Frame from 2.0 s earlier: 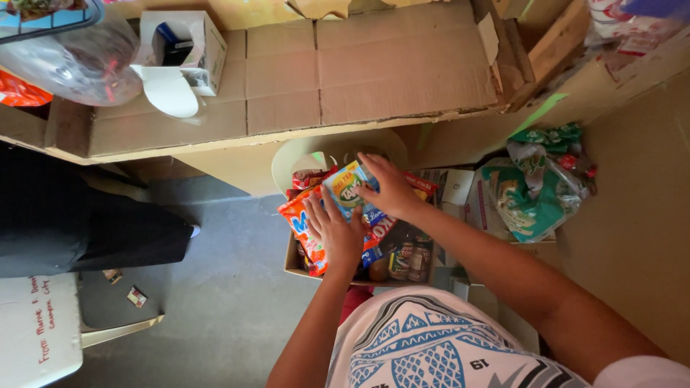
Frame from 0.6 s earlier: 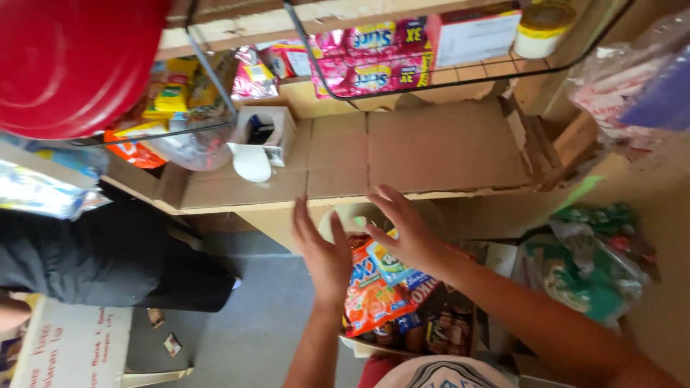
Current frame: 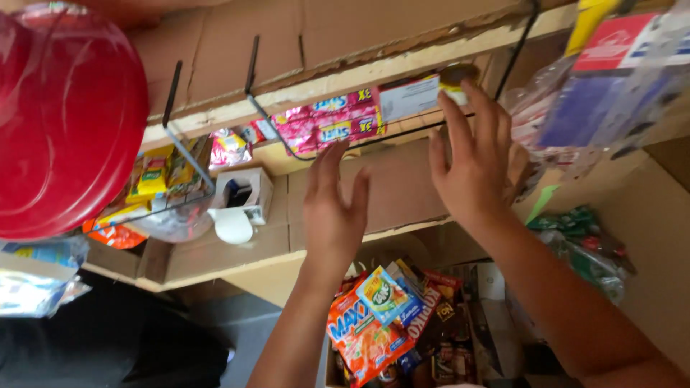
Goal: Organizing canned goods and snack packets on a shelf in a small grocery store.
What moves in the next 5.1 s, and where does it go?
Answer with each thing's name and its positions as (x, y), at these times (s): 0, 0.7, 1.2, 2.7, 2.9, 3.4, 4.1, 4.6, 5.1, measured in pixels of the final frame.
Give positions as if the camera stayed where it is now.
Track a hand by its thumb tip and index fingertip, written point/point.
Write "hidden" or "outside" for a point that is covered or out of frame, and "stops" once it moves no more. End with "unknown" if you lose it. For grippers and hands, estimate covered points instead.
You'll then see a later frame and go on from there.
flat white and red box: (410, 97) (381, 109) (355, 111) hidden hidden hidden (363, 105) (355, 114) (356, 117)
small jar with yellow lid: (457, 85) (422, 103) (383, 106) (382, 102) (380, 100) (384, 97) hidden hidden hidden
left hand: (364, 170)/(342, 142) (383, 114)/(360, 99) (340, 120)/(335, 90) (390, 109)/(368, 88) (392, 108)/(370, 88) (388, 111)/(361, 94) (377, 102)/(347, 70) (377, 118)/(364, 90) (381, 120)/(361, 97)
right hand: (438, 134)/(443, 94) (437, 114)/(424, 93) (407, 107)/(397, 81) (414, 88)/(411, 69) (419, 70)/(417, 51) (401, 97)/(397, 88) (404, 72)/(416, 47) (416, 91)/(431, 52) (362, 74)/(358, 75)

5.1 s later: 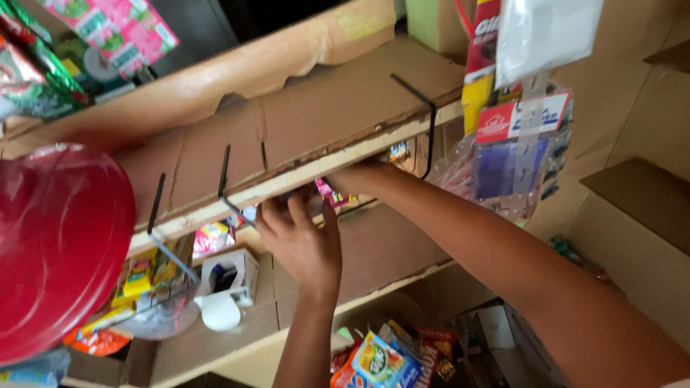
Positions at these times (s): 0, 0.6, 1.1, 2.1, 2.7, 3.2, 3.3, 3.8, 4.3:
left hand: (326, 205)/(303, 190) (319, 204)/(299, 183) (317, 202)/(313, 183) (307, 184)/(301, 176) (322, 165)/(320, 161) (316, 163)/(317, 157) (317, 163)/(316, 156) (316, 160)/(318, 155) (321, 162)/(324, 154)
right hand: (310, 161)/(308, 161) (303, 155)/(299, 163) (365, 187)/(362, 178) (342, 168)/(341, 160) (375, 159)/(384, 158) (363, 153)/(365, 146) stops

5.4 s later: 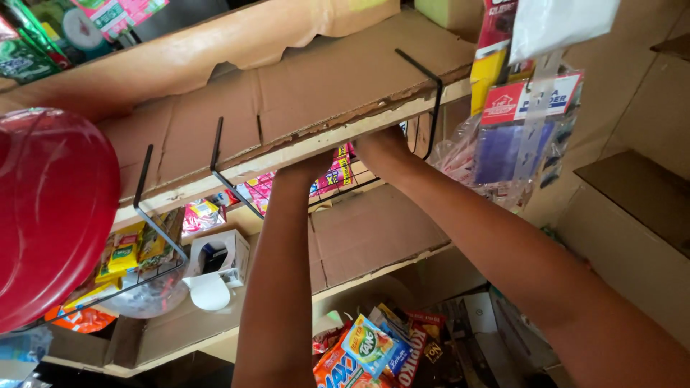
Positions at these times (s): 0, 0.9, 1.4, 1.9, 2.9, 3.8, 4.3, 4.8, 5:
bunch of yellow seasoning packets: (130, 249) (130, 249) (130, 249) (130, 249) (130, 249) (164, 241) (152, 232) (170, 243) (163, 243)
left hand: (331, 133)/(328, 123) (317, 150)/(308, 139) (317, 157)/(302, 150) (306, 154)/(297, 152) (258, 304)/(244, 288) (109, 249)/(92, 238) (148, 238)/(142, 231) (120, 240)/(116, 234) (124, 240)/(117, 234)
right hand: (357, 139)/(358, 128) (341, 131)/(341, 111) (338, 146)/(347, 131) (343, 150)/(346, 132) (278, 299)/(259, 289) (123, 333)/(147, 265) (100, 320)/(117, 265) (101, 326)/(121, 268) (102, 314)/(105, 288)

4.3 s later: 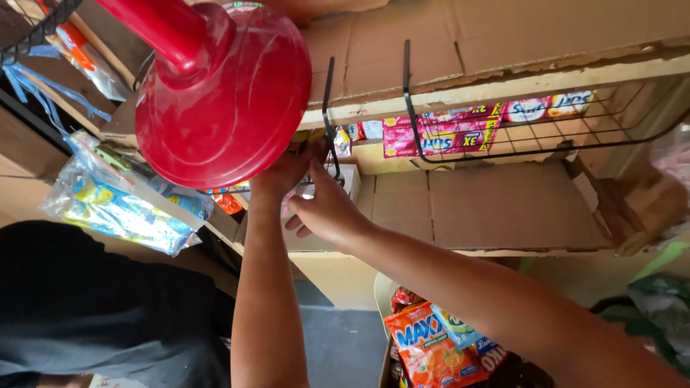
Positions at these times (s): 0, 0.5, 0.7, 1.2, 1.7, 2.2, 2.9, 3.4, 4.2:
bunch of yellow seasoning packets: (305, 144) (313, 160) (309, 158) (300, 149) (296, 152) (299, 153) (350, 218) (468, 307) (471, 304)
left hand: (323, 146)/(313, 139) (297, 140)/(291, 134) (302, 140)/(293, 134) (301, 139)/(294, 140) (299, 152)/(288, 138) (300, 146)/(273, 136) (367, 240)/(339, 236) (471, 311)/(444, 303) (466, 300)/(433, 294)
right hand: (289, 199)/(303, 159) (287, 204)/(305, 162) (288, 195)/(289, 174) (275, 199)/(291, 160) (280, 165)/(280, 175) (309, 169)/(303, 180) (387, 262)/(385, 245) (490, 332)/(483, 333) (492, 327)/(498, 344)

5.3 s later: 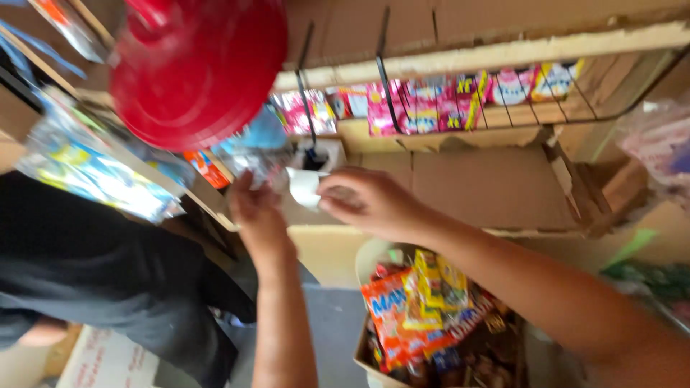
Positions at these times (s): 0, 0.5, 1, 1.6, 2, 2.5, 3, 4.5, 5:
red coffee sachet: hidden (223, 154) (219, 154) (434, 251) (478, 269) (473, 275) (472, 269) (506, 252) (530, 237)
left hand: (267, 190)/(250, 173) (198, 137)/(195, 134) (196, 163)/(220, 151) (431, 247)/(430, 233) (480, 246)/(480, 244) (460, 245)/(465, 248) (446, 240)/(449, 239) (511, 270)/(502, 238) (530, 242)/(526, 220)
right hand: (324, 206)/(320, 194) (234, 180)/(203, 143) (268, 185)/(240, 166) (450, 270)/(454, 242) (496, 294)/(490, 273) (504, 298)/(505, 289) (500, 295)/(504, 287) (519, 273)/(515, 256) (545, 249)/(542, 239)

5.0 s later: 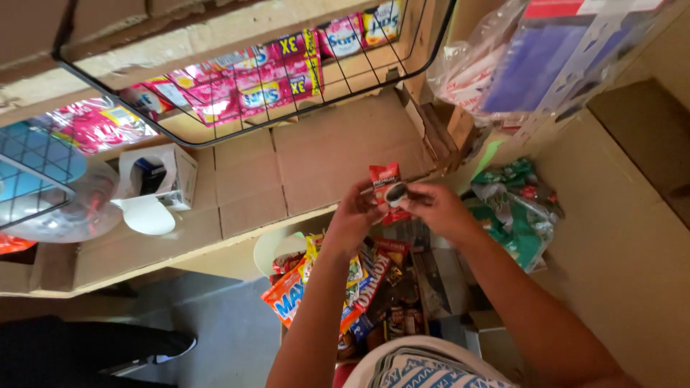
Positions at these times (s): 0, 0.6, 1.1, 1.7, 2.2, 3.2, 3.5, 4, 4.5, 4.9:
white carton with round opening: (156, 180) (156, 180) (156, 180) (156, 180) (162, 199) (235, 221) (241, 224) (253, 221) (175, 252) outside
red coffee sachet: (389, 193) (405, 140) (369, 43) (352, 53) (352, 53) (352, 53) (352, 53) (352, 53) (352, 53) hidden
left hand: (385, 207)/(379, 181) (403, 184)/(379, 140) (347, 56)/(349, 19) (239, 210)/(225, 195) (160, 245)/(149, 243) (165, 240)/(191, 237) (189, 248)/(192, 244) (190, 274)/(207, 268) outside unknown
right hand: (404, 203)/(400, 191) (437, 169)/(445, 156) (400, 40)/(394, 21) (252, 219)/(245, 209) (173, 226)/(140, 201) (238, 228)/(244, 216) (252, 229)/(255, 227) (280, 241)/(276, 227) (228, 362)/(214, 301) unknown

